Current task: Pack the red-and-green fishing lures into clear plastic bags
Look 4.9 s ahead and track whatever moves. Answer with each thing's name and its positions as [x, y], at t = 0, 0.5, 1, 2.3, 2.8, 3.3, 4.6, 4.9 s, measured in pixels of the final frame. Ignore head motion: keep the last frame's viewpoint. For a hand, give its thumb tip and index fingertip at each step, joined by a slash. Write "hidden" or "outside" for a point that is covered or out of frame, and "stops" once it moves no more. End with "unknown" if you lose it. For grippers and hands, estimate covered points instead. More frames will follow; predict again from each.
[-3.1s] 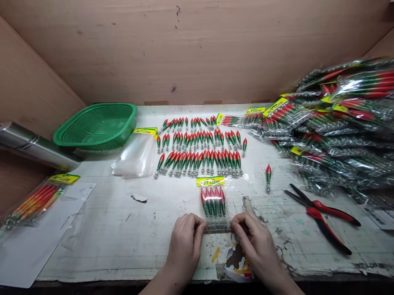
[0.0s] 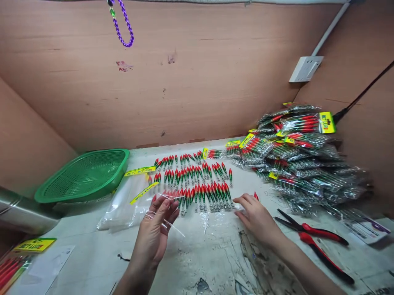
clear plastic bag with yellow header: [157, 205] [168, 213] [182, 211] [183, 218] [186, 220] [182, 219] [184, 222] [186, 223]
red-and-green fishing lure: [228, 194] [229, 206] [194, 219] [179, 225] [184, 226] [179, 222] [178, 228] [180, 230]
red-and-green fishing lure: [257, 198] [257, 198] [257, 198] [253, 205] [194, 225] [184, 217] [182, 223] [185, 226]
red-and-green fishing lure: [224, 194] [224, 194] [224, 194] [224, 194] [224, 194] [224, 194] [199, 253] [190, 230]
left hand: [171, 203]/[165, 199] [176, 208]/[173, 205] [187, 214]/[192, 209] [179, 210]/[186, 205] [184, 212]/[191, 208] [181, 213]/[187, 204] [182, 211]/[188, 205] [184, 213]/[190, 206]
right hand: [235, 211]/[231, 208] [244, 234]/[240, 227] [214, 243]/[202, 244] [260, 230]/[253, 220] [218, 261]/[203, 248] [225, 214]/[223, 211] [223, 281]/[214, 287] [207, 244]/[197, 237]

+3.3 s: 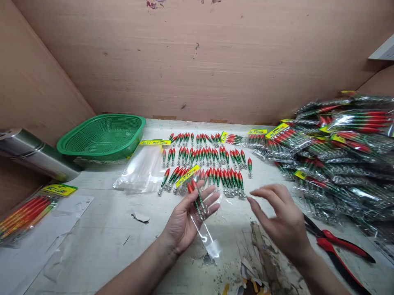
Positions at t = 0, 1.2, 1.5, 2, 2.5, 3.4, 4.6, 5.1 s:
red-and-green fishing lure: [194, 199] [192, 205] [194, 207] [194, 207] [194, 206] [193, 207] [189, 205] [192, 209]
red-and-green fishing lure: [199, 196] [196, 201] [198, 204] [198, 204] [199, 204] [198, 204] [194, 203] [197, 206]
red-and-green fishing lure: [241, 182] [218, 234] [209, 210] [208, 202] [208, 202] [206, 199] [199, 198] [202, 203]
red-and-green fishing lure: [236, 181] [236, 181] [236, 181] [236, 181] [236, 181] [236, 181] [242, 246] [213, 205]
left hand: [199, 191]/[204, 184] [199, 190]/[205, 186] [201, 192]/[206, 186] [200, 192]/[206, 187] [202, 194]/[208, 188] [205, 196]/[210, 191] [200, 191]/[202, 185] [205, 195]/[209, 189]
right hand: [247, 202]/[246, 200] [242, 267]/[233, 271] [227, 228]/[216, 219] [221, 226]/[216, 214] [224, 221]/[223, 233] [222, 222]/[220, 215] outside/[282, 277] [234, 224]/[228, 225]

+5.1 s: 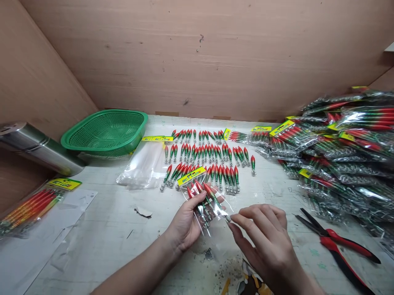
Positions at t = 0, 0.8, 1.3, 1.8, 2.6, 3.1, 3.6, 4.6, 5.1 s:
clear plastic bag with yellow header: [201, 198] [199, 199] [199, 196] [201, 198] [203, 200] [208, 204] [213, 212] stops
red-and-green fishing lure: [195, 205] [193, 204] [193, 202] [194, 204] [195, 209] [200, 214] [205, 222] [204, 219] [203, 219]
red-and-green fishing lure: [199, 202] [197, 201] [197, 199] [198, 201] [200, 207] [205, 211] [210, 219] [209, 217] [208, 216]
red-and-green fishing lure: [204, 199] [202, 198] [202, 196] [203, 198] [205, 205] [210, 209] [215, 216] stops
red-and-green fishing lure: [215, 202] [207, 195] [207, 192] [208, 193] [209, 203] [215, 206] [220, 214] stops
red-and-green fishing lure: [237, 178] [237, 178] [243, 177] [237, 226] [216, 207] [221, 207] [228, 213] [228, 217] [226, 217]
left hand: [208, 192]/[211, 185] [200, 187]/[207, 184] [202, 188]/[207, 183] [204, 189]/[207, 184] [208, 193]/[212, 191] [217, 199]/[220, 197] [222, 205]/[225, 203] [223, 211]/[223, 204] [220, 210]/[220, 202]
right hand: [237, 220]/[231, 221] [239, 192]/[238, 191] [245, 191]/[245, 189] [255, 268]/[249, 263] [243, 247]/[231, 234] [242, 240]/[233, 238] [245, 240]/[242, 242] [247, 248]/[238, 248] [245, 251]/[237, 250]

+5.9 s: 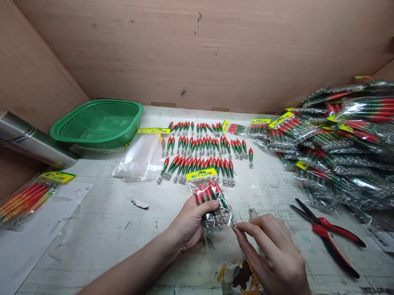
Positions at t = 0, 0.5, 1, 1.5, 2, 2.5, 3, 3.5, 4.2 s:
clear plastic bag with yellow header: [209, 202] [217, 207] [223, 208] [223, 213] [223, 212] [223, 214] [225, 216] [222, 208] [222, 208]
red-and-green fishing lure: [201, 210] [208, 212] [214, 208] [214, 210] [213, 211] [214, 217] [215, 218] [213, 207] [211, 206]
red-and-green fishing lure: [206, 206] [213, 210] [219, 208] [219, 210] [217, 210] [218, 215] [220, 217] [217, 206] [216, 205]
red-and-green fishing lure: [211, 204] [218, 209] [224, 208] [224, 211] [223, 210] [223, 215] [225, 217] [222, 206] [221, 206]
red-and-green fishing lure: [216, 202] [223, 207] [228, 209] [230, 212] [229, 211] [228, 215] [230, 217] [227, 208] [227, 207]
red-and-green fishing lure: [224, 204] [229, 206] [234, 209] [235, 212] [234, 214] [233, 217] [235, 218] [233, 212] [232, 212]
left hand: [222, 202]/[220, 192] [228, 209]/[227, 200] [230, 213]/[233, 206] [222, 239]/[226, 240] [224, 241]/[224, 245] [201, 239]/[202, 238] [211, 272]/[226, 257] [220, 238]/[235, 225] [217, 238]/[232, 222]
right hand: [242, 230]/[239, 230] [232, 233]/[230, 234] [227, 229]/[233, 239] [223, 243]/[227, 247] [215, 258]/[215, 266] [312, 247]/[305, 228] [254, 271]/[241, 267] [234, 238]/[230, 239] [232, 238]/[228, 238]

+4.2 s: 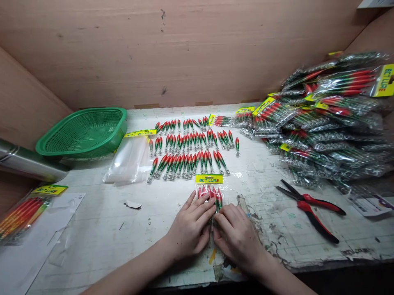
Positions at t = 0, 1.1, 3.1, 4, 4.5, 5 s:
clear plastic bag with yellow header: [210, 198] [210, 213] [290, 86] [259, 110] [246, 114] [246, 114]
clear plastic bag with yellow header: hidden [134, 152] [134, 152] [134, 152] [134, 152] [130, 159]
red-and-green fishing lure: [200, 197] [202, 216] hidden hidden hidden hidden
red-and-green fishing lure: [204, 196] [207, 214] hidden hidden hidden hidden
red-and-green fishing lure: [209, 196] [212, 213] hidden hidden hidden hidden
red-and-green fishing lure: [214, 197] [216, 212] hidden hidden hidden hidden
red-and-green fishing lure: [219, 200] [221, 212] hidden hidden hidden hidden
left hand: [205, 226]/[219, 209] [198, 244]/[202, 249] unknown
right hand: [219, 224]/[216, 225] [238, 241]/[235, 249] [301, 70]/[305, 70] [243, 126]/[244, 119] [233, 166]/[231, 164] [232, 171]/[231, 169]

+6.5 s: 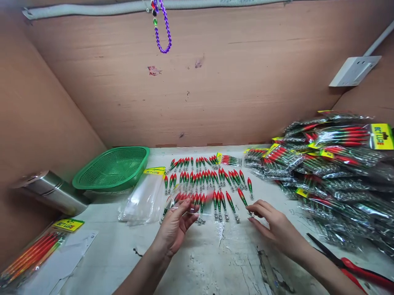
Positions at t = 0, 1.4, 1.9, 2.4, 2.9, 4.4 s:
clear plastic bag with yellow header: [188, 202] [200, 209] [199, 211] [196, 210] [196, 213] [204, 220]
red-and-green fishing lure: [243, 199] [207, 218] [201, 218] [195, 213] [196, 216] [201, 226]
red-and-green fishing lure: [231, 205] [231, 205] [231, 205] [232, 201] [224, 240] [206, 222]
red-and-green fishing lure: [223, 204] [223, 204] [223, 204] [223, 204] [223, 204] [216, 226]
left hand: [189, 202]/[188, 200] [202, 208]/[212, 208] [204, 212]/[212, 209] [192, 205]/[203, 203] [197, 207]/[206, 206] [203, 213]/[211, 211]
right hand: [251, 217]/[245, 214] [232, 241]/[218, 232] [220, 236]/[211, 226] [237, 217]/[234, 217] [235, 275]/[228, 267] [234, 252]/[222, 246]

